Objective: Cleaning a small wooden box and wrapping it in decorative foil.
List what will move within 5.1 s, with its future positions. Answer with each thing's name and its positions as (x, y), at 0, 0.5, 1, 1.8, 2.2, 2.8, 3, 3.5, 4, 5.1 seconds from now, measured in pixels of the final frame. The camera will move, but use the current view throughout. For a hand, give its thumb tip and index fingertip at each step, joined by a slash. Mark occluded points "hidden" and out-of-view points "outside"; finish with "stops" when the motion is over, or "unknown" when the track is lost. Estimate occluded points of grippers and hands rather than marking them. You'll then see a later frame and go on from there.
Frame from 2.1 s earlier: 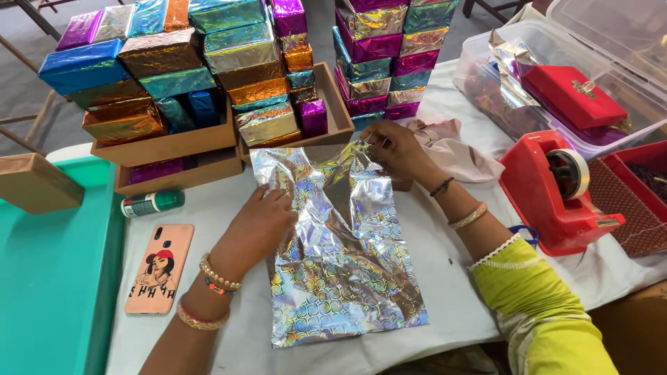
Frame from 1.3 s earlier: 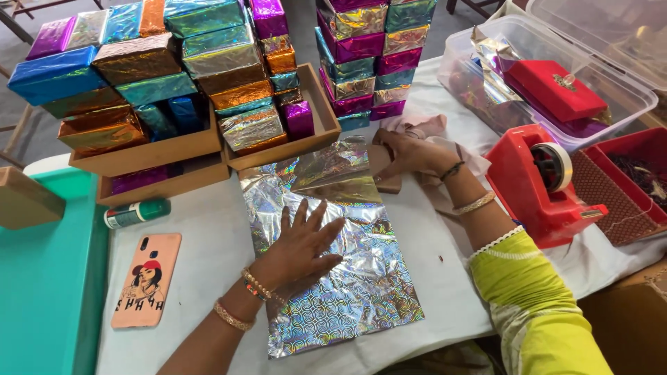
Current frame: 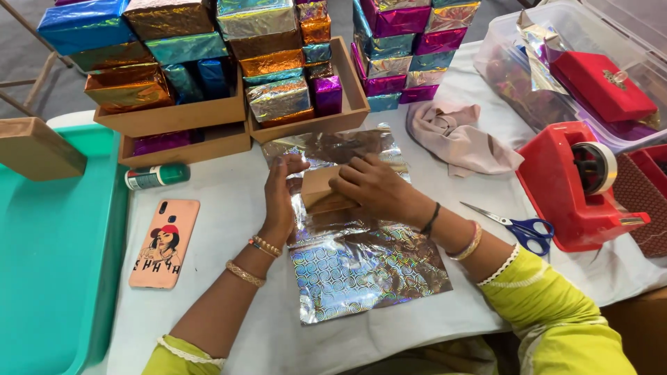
blue and silver foil sheet: (354, 227) (352, 224) (356, 224) (343, 188) (350, 195) (354, 217) (347, 217) (337, 203) (356, 208) (367, 228)
small wooden box: (333, 190) (342, 199) (348, 203) (355, 199) (360, 196) (360, 196) (348, 201) (347, 206) (352, 205) hidden
left hand: (277, 161)/(297, 156) (305, 176)/(304, 166) (290, 170)/(256, 146) (286, 168)/(288, 156) (293, 186)/(294, 176) (291, 165)/(292, 149) (291, 163)/(291, 146) (280, 155)/(278, 141) (312, 211)/(312, 210) (338, 256)/(354, 223)
right hand: (347, 207)/(335, 184) (366, 225)/(343, 180) (377, 222)/(348, 180) (380, 154)/(387, 121) (394, 218)/(371, 184) (438, 242)/(414, 248) (373, 217)/(352, 170) (372, 229)/(344, 177) (381, 170)/(386, 134) (402, 196)/(387, 169)

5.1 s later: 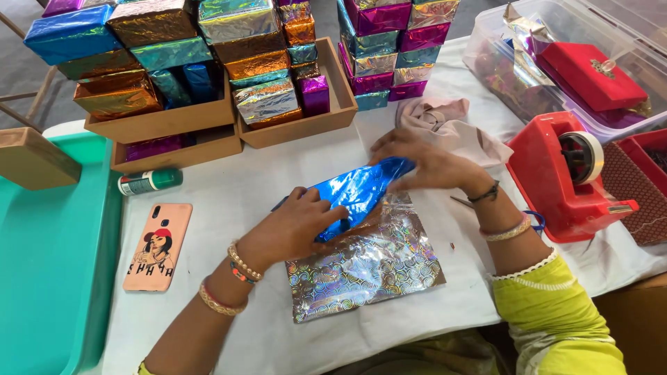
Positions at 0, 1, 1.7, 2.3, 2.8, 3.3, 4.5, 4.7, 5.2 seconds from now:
blue and silver foil sheet: (356, 224) (348, 193) (346, 189) (347, 211) (346, 209) (347, 208) (344, 210) (343, 207) (342, 193)
left hand: (329, 253)/(344, 220) (320, 220)/(320, 195) (319, 214)/(314, 204) (323, 216)/(327, 200) (310, 216)/(308, 206) (322, 210)/(328, 196) (325, 210)/(319, 199) (315, 217)/(311, 201) (307, 217)/(308, 205)
right hand: (390, 191)/(374, 165) (374, 192)/(360, 182) (385, 197)/(382, 181) (381, 196)/(392, 178) (363, 201)/(358, 189) (365, 203)/(362, 193) (363, 200)/(363, 191) (372, 200)/(364, 193) (375, 198)/(368, 196)

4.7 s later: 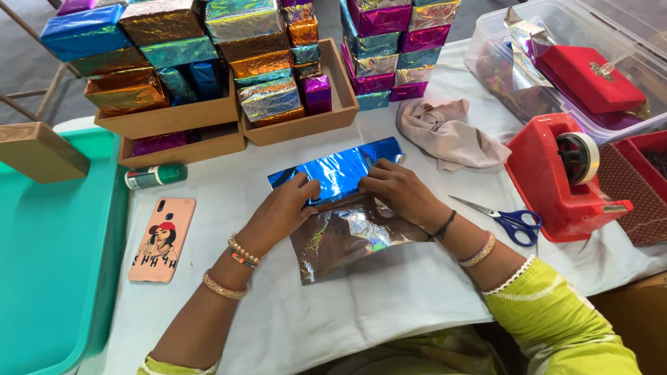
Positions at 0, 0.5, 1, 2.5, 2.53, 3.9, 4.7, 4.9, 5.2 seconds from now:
blue and silver foil sheet: (344, 203) (343, 189) (348, 200) (345, 195) (345, 195) (335, 182) stops
left hand: (316, 212)/(313, 196) (308, 212)/(310, 200) (324, 194)/(324, 183) (332, 202)/(331, 190) (332, 203)/(331, 190) (325, 201)/(328, 189) (321, 200)/(322, 162) (305, 179)/(309, 161) (296, 192)/(294, 154)
right hand: (372, 196)/(365, 190) (375, 194)/(369, 192) (376, 197)/(365, 193) (392, 237)/(371, 220) (393, 236)/(373, 219) (354, 165)/(353, 159) (347, 157)/(354, 150) stops

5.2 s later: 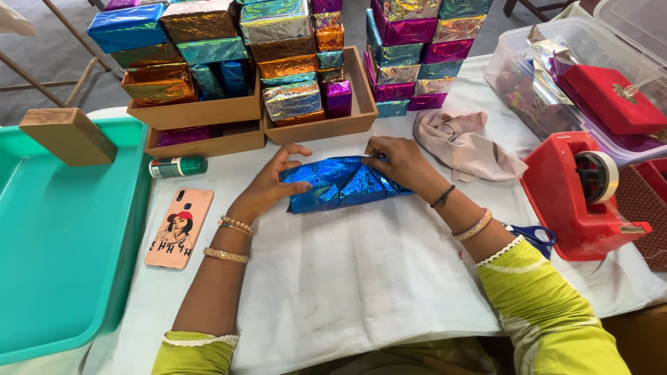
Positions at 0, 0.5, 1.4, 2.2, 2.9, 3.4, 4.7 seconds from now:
left hand: (310, 191)/(311, 155) (292, 166)/(296, 159) (341, 184)/(353, 164) (344, 185)/(352, 163) (287, 171)/(279, 170) (293, 172)/(295, 159) (351, 185)/(347, 166)
right hand: (365, 161)/(371, 153) (365, 164)/(372, 155) (392, 147)/(395, 136) (410, 140)/(404, 130) (359, 181)/(352, 163) (360, 184)/(352, 164) (403, 178)/(399, 166)

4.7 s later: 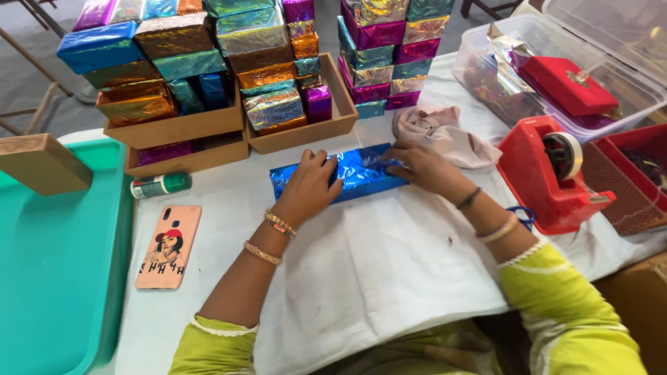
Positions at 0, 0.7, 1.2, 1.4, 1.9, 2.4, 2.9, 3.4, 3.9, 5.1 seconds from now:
strip of clear tape: hidden (582, 186) (586, 177) (588, 179) (593, 186) (592, 203) (593, 212) (444, 166) (334, 151) (340, 149)
right hand: (389, 170)/(384, 159) (592, 183)/(594, 181) (599, 184)/(595, 189) (602, 188)/(602, 193) (607, 199)/(607, 199) (602, 212)/(605, 208) (594, 215)/(594, 219) (446, 180)/(449, 176) (339, 155)/(343, 149) (347, 153)/(346, 155)

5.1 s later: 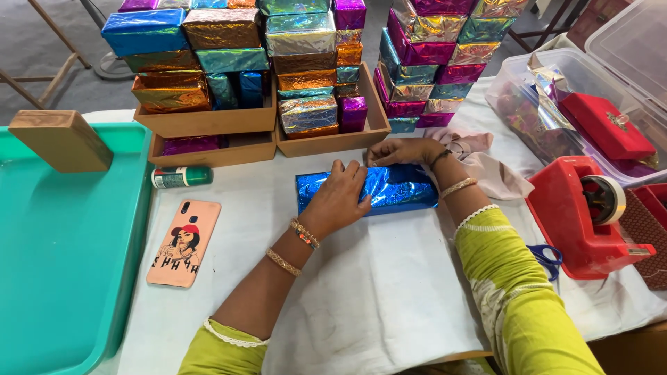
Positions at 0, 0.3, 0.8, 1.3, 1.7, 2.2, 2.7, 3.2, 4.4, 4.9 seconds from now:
blue and silver foil sheet: (367, 190) (367, 188) (367, 190) (372, 194) (369, 188) (355, 122) (346, 118) (343, 158) (352, 166) (350, 168)
left hand: (370, 199)/(361, 178) (369, 198)/(367, 173) (368, 197)/(367, 171) (367, 188)/(361, 155) (364, 220)/(370, 157) (366, 167)/(322, 115) (373, 163)/(305, 117) (356, 156)/(325, 118) (350, 151)/(330, 129) (348, 148)/(339, 141)
right hand: (374, 168)/(372, 169) (376, 157)/(375, 157) (377, 172)/(373, 168) (386, 159)/(390, 167) (390, 148)/(395, 148) (370, 172)/(393, 173) (359, 147)/(359, 128) (365, 175)/(364, 157) (373, 131)/(384, 101) (363, 157)/(358, 117)

